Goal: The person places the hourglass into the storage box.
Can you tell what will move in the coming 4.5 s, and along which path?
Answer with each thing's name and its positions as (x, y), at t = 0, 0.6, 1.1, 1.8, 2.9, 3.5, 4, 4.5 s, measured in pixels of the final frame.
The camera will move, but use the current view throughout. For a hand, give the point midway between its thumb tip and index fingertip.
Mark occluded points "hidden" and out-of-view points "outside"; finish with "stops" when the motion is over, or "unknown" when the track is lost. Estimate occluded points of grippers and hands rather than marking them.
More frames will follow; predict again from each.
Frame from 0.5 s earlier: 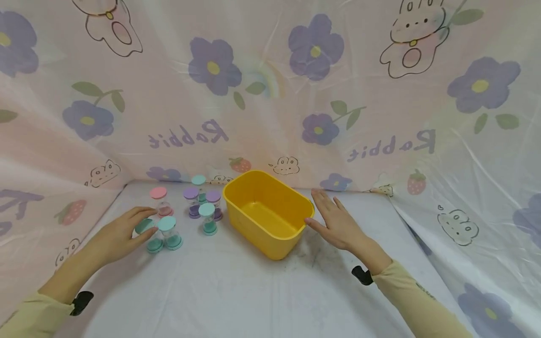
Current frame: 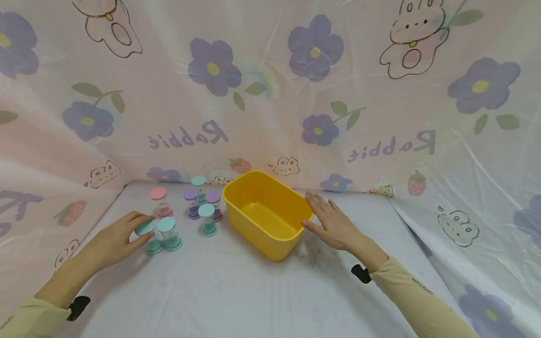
teal hourglass: (150, 238) (149, 238) (144, 229) (151, 200) (201, 173) (225, 174) (243, 180) (254, 192)
left hand: (153, 228) (151, 229) (145, 220) (153, 190) (205, 161) (231, 163) (250, 172) (260, 186)

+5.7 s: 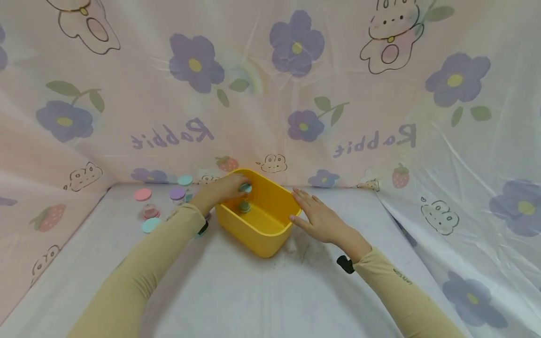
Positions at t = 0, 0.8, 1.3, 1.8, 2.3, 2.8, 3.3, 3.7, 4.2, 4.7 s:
teal hourglass: (153, 229) (153, 229) (153, 229) (153, 229) (153, 229) (153, 229) (148, 231) (148, 230) (146, 212) (155, 192)
left hand: (251, 190) (253, 184) (238, 174) (188, 188) (158, 211) (156, 223) (156, 226) (157, 225) (154, 209) (161, 188)

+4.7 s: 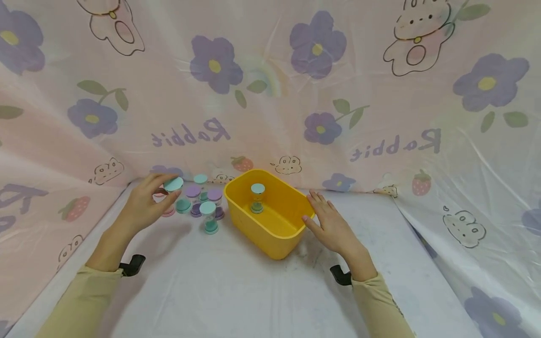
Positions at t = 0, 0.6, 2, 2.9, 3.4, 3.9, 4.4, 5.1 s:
teal hourglass: (178, 195) (206, 177) (270, 193) (273, 204) stops
left hand: (178, 186) (206, 168) (277, 184) (280, 198) (278, 199) (277, 199) (276, 196) (256, 184)

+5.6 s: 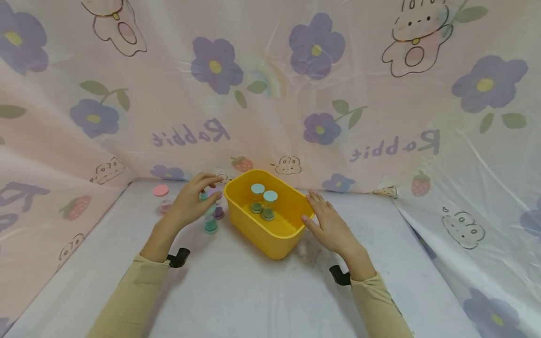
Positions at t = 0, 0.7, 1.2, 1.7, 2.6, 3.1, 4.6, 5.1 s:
teal hourglass: (210, 220) (210, 220) (210, 218) (210, 218) (213, 207) (216, 198) (263, 191) (279, 201)
left hand: (223, 188) (209, 205) (211, 209) (211, 210) (213, 197) (216, 186) (268, 181) (285, 192)

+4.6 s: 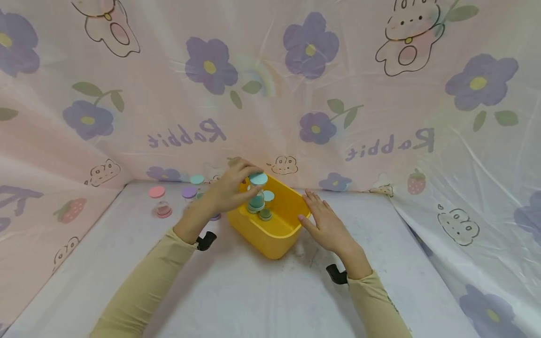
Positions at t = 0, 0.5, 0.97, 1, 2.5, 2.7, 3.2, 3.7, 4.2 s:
teal hourglass: (258, 191) (274, 200) (280, 209) (280, 210) stops
left hand: (264, 181) (282, 192) (287, 203) (287, 204) (283, 204) (282, 199) (263, 186) (232, 183) (216, 189)

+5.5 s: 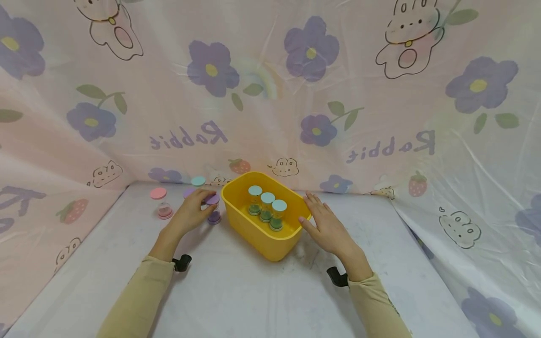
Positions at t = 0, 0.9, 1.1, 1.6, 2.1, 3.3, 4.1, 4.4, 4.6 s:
purple hourglass: (213, 208) (206, 191) (205, 188) (212, 182) (238, 189) (286, 213) (291, 224) stops
left hand: (216, 200) (210, 181) (209, 176) (217, 172) (246, 179) (294, 208) (298, 218) stops

